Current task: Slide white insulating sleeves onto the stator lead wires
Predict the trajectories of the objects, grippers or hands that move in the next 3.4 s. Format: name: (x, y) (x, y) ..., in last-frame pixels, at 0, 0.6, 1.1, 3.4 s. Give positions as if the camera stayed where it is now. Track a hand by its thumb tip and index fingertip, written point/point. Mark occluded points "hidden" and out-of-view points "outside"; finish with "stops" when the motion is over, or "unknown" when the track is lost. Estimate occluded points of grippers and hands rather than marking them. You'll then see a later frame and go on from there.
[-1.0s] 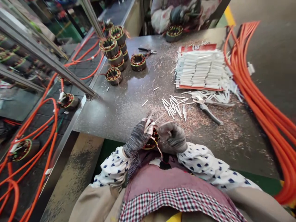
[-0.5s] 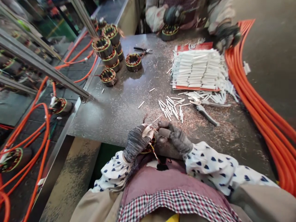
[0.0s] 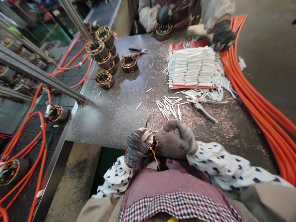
copper-wound stator: (151, 145) (151, 148) (155, 151) (153, 146)
left hand: (150, 134)/(150, 131) (152, 136)/(152, 133) (155, 140)/(153, 137) (154, 134)/(148, 125)

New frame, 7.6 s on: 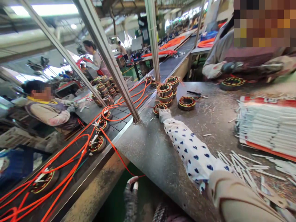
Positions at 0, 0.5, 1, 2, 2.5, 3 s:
copper-wound stator: (160, 109) (180, 163) (203, 202) (198, 190) stops
orange power cable: (116, 151) (123, 160) stops
left hand: (136, 180)/(138, 178) (154, 159)/(154, 155) (205, 180)/(200, 179) (187, 170)/(186, 172) (187, 162)/(188, 162) (194, 177)/(191, 179)
right hand: (158, 114)/(156, 109) (199, 167)/(187, 166) unknown

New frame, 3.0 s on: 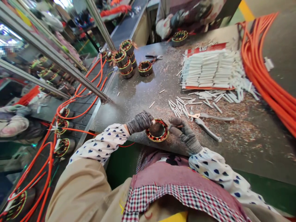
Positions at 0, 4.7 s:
copper-wound stator: (157, 131) (154, 123)
left hand: (152, 124)/(151, 126) (181, 128)/(179, 134)

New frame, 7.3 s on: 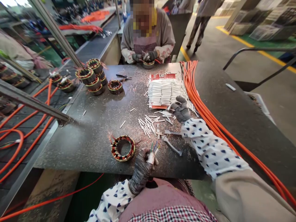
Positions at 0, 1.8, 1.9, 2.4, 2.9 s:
orange power cable: (151, 162) (153, 165) (152, 167) (151, 173) (149, 177)
white insulating sleeve: (151, 158) (153, 160) (151, 162) (150, 167) hidden
white insulating sleeve: hidden (159, 159) (157, 161) (157, 167) (156, 174)
white insulating sleeve: hidden (180, 106) (178, 111) (167, 132) (149, 169)
left hand: (156, 150)/(154, 153) (159, 156)/(160, 162) (158, 156)/(159, 165) (156, 160)/(159, 170) (149, 158)/(159, 173)

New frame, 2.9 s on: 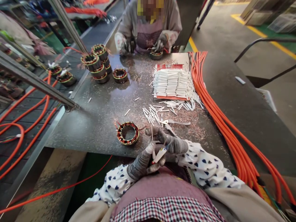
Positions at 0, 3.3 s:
copper-wound stator: (128, 133) (133, 143)
orange power cable: (154, 157) (118, 145)
left hand: (155, 140)/(163, 155) (123, 144)/(128, 145)

